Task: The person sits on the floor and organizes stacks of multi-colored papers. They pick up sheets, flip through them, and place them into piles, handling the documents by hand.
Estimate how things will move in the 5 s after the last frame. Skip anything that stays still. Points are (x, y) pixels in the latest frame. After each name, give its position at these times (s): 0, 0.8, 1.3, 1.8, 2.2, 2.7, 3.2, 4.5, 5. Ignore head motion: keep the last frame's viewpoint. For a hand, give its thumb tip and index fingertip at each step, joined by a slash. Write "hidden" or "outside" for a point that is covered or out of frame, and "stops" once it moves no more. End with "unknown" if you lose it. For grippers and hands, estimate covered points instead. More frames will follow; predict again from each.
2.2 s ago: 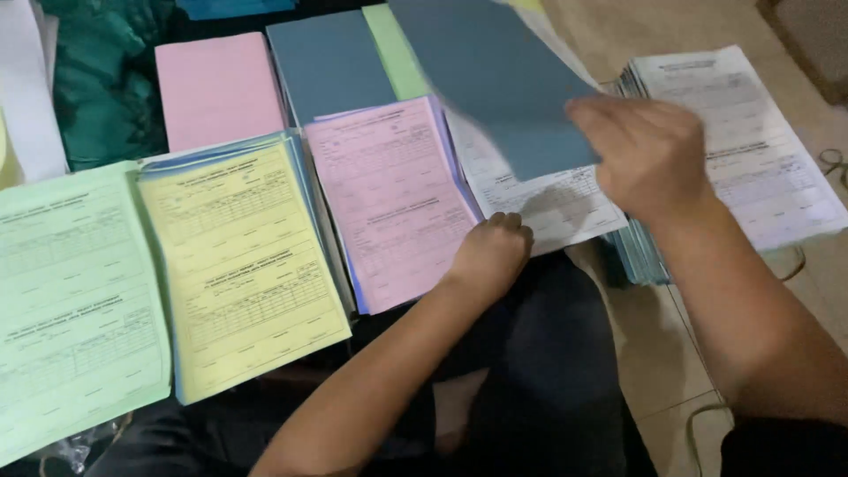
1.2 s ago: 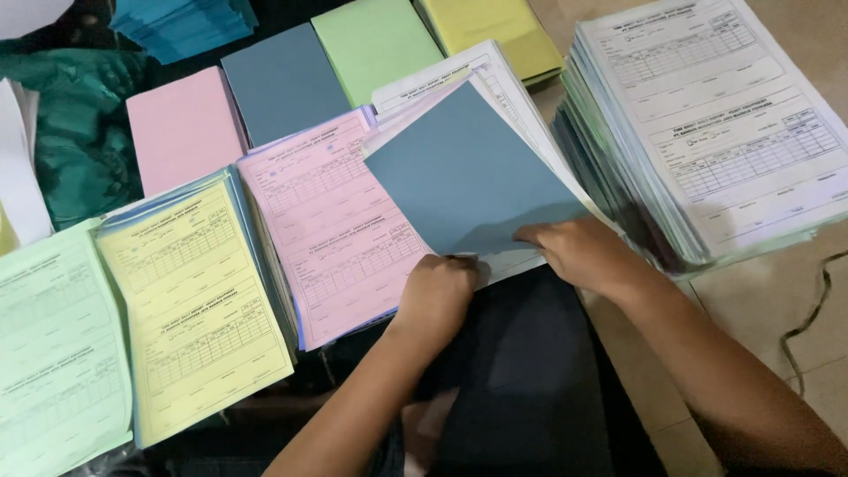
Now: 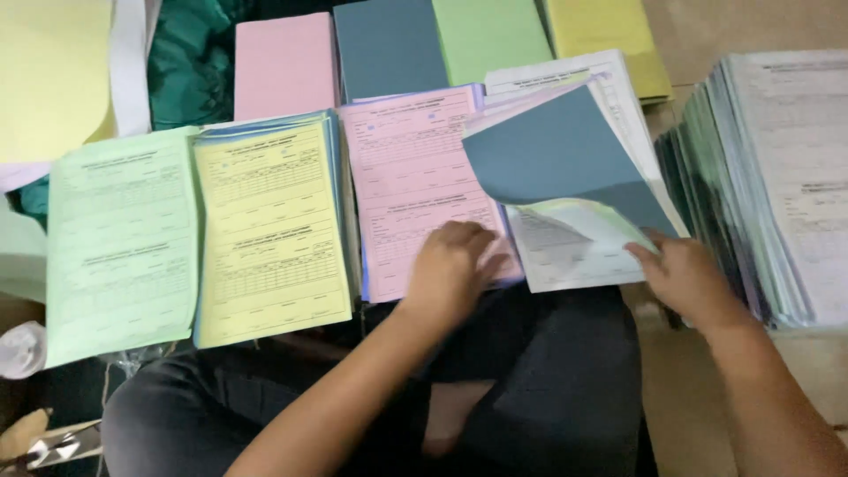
bundle of colored sheets with blue cover: (563, 170) (395, 189) (258, 131) (244, 232) (250, 208) (89, 239) (107, 241) (578, 173) (591, 142)
left hand: (504, 256)/(494, 242) (391, 282)/(389, 290) (253, 350)/(240, 314) (234, 322)/(230, 332) (144, 305)/(138, 312) (85, 357)/(81, 346) outside (549, 272)/(546, 271) (431, 291)/(405, 269)
right hand: (631, 247)/(635, 233) (437, 281)/(436, 258) (344, 220)/(324, 204) (301, 319)/(278, 298) (277, 233)/(317, 219) (150, 303)/(145, 297) (124, 256)/(169, 246) (609, 269)/(588, 246) (667, 183)/(677, 171)

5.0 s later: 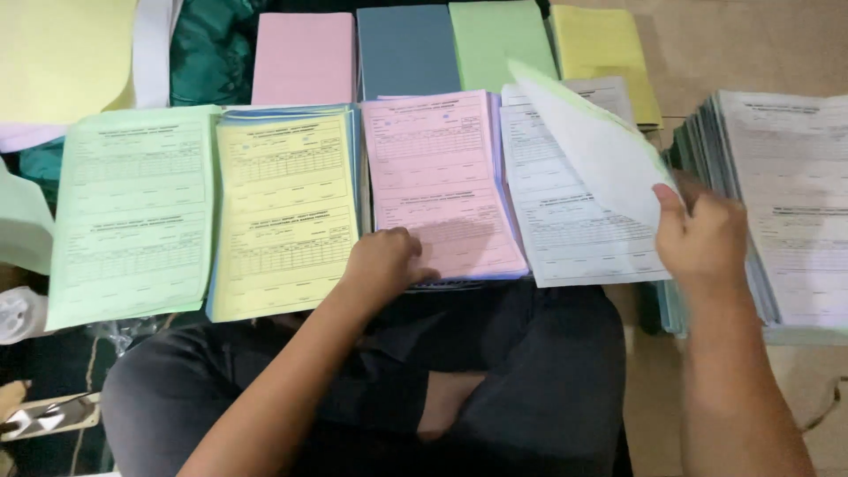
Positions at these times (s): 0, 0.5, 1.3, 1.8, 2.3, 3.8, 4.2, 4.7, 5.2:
bundle of colored sheets with blue cover: (596, 148) (413, 175) (417, 172) (248, 182) (238, 211) (77, 205) (83, 208) (78, 208) (69, 215)
left hand: (438, 277)/(413, 256) (408, 279)/(405, 270) (384, 257)/(382, 251) (258, 319)/(257, 294) (256, 302)/(254, 300) (86, 327)/(84, 308) (87, 322)/(86, 304) (79, 322)/(81, 307) (50, 312)/(49, 319)
right hand: (661, 189)/(669, 179) (466, 250)/(444, 240) (458, 247)/(486, 252) (314, 253)/(291, 239) (275, 308)/(272, 284) (118, 273)/(133, 263) (121, 284)/(137, 277) (120, 287)/(132, 280) (106, 304)/(126, 282)

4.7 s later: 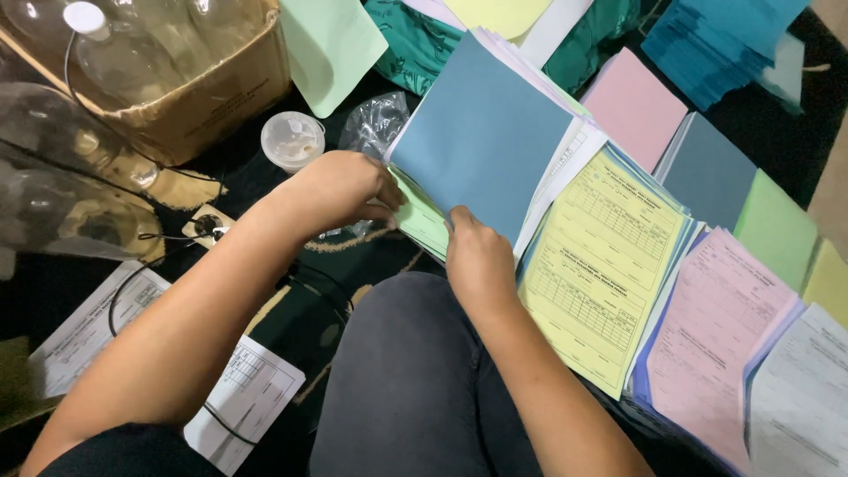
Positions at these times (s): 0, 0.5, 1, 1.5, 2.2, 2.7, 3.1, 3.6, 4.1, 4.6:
bundle of colored sheets with blue cover: (485, 136) (484, 141) (606, 144) outside (838, 439) (809, 346) (722, 326) (742, 339) (771, 358) (595, 255)
left hand: (391, 225)/(394, 209) (396, 207)/(387, 210) (625, 239)/(637, 215) outside outside (655, 413)/(652, 398) (642, 406)/(640, 393) (684, 399)/(682, 396) (520, 364)/(527, 320) (509, 343)/(511, 325)
right hand: (450, 226)/(454, 223) (428, 231)/(449, 221) (614, 204)/(587, 214) outside outside (798, 445)/(775, 403) (707, 418)/(702, 429) (722, 425)/(708, 408) (805, 416)/(809, 401) (572, 341)/(564, 322)

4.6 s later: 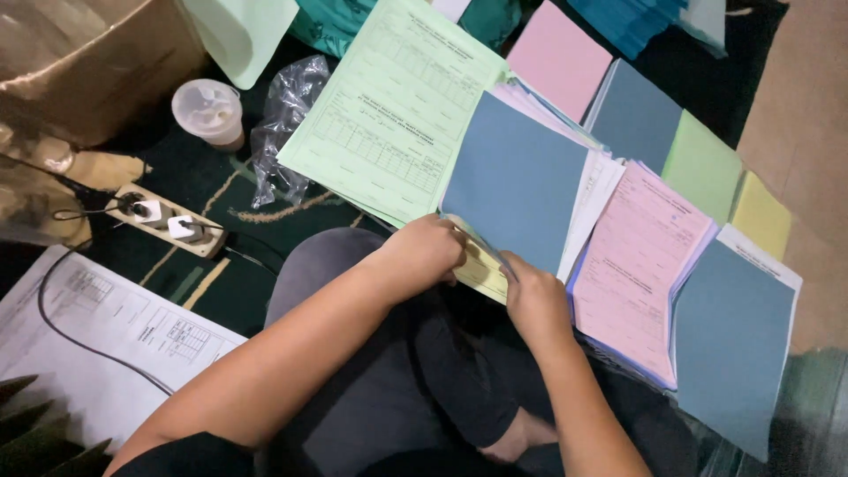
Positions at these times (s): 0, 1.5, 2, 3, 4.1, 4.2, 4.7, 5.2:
bundle of colored sheets with blue cover: (519, 186) (522, 192) (485, 26) (686, 217) (677, 249) (691, 229) (685, 276) (674, 251)
left hand: (450, 281)/(450, 264) (471, 247)/(466, 254) (323, 202)/(336, 162) (543, 157)/(531, 153) (617, 234)/(600, 171) (617, 218)/(613, 192) (632, 239)/(634, 180) (604, 226)/(637, 195)
right hand: (505, 270)/(499, 255) (483, 279)/(498, 257) (487, 146)/(481, 127) (762, 289)/(773, 266) (718, 302)/(724, 302) (700, 288)/(706, 295) (731, 329)/(748, 317) (699, 310)/(722, 278)

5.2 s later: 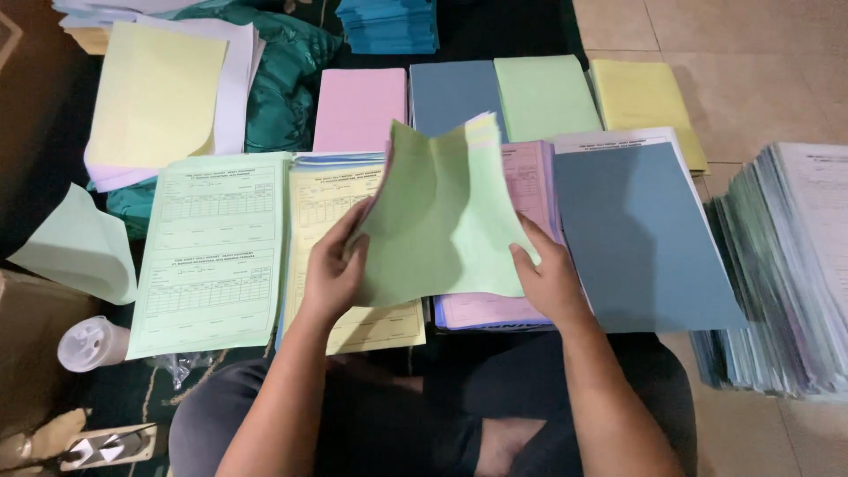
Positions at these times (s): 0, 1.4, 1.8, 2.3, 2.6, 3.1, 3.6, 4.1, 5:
bundle of colored sheets with blue cover: (440, 219) (466, 182) (452, 196) (476, 228) (486, 211) (459, 246) (468, 231) (459, 227) outside
left hand: (360, 242)/(364, 202) (356, 227)/(348, 203) (368, 222)/(347, 197) (365, 241)/(342, 204) (351, 233)/(360, 211) (349, 254)/(374, 222) (369, 242)/(339, 205) (363, 249)/(363, 261) (791, 326)/(847, 309)
right hand: (513, 246)/(507, 208) (563, 226)/(572, 204) (526, 225)/(540, 214) (549, 256)/(561, 219) (563, 239)/(561, 214) (563, 245)/(541, 237) (563, 243)/(592, 193) (563, 255)/(561, 273) outside

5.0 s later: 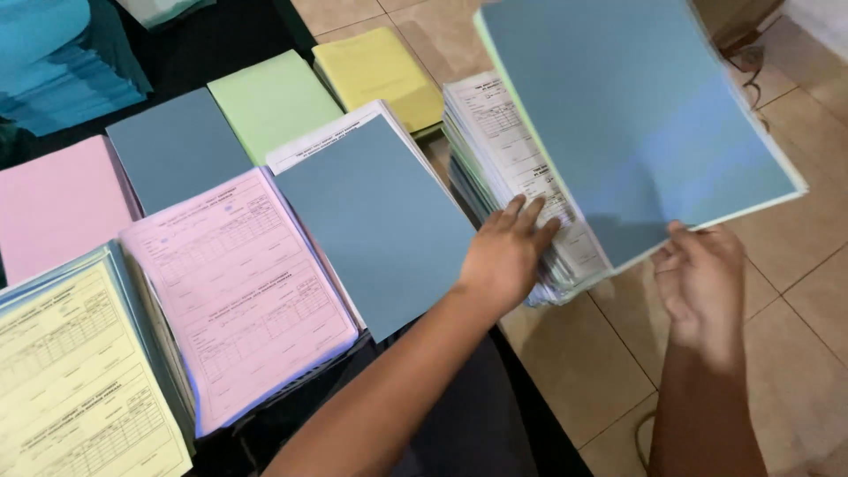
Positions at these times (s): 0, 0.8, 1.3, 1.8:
bundle of colored sheets with blue cover: (629, 119) (583, 153) stops
left hand: (527, 254)/(556, 220) (449, 313)/(423, 246) (439, 297)/(424, 245) (435, 284)/(419, 239)
right hand: (667, 224)/(675, 216) (492, 276)/(494, 270) (498, 238)/(489, 247) (456, 259)/(450, 248)

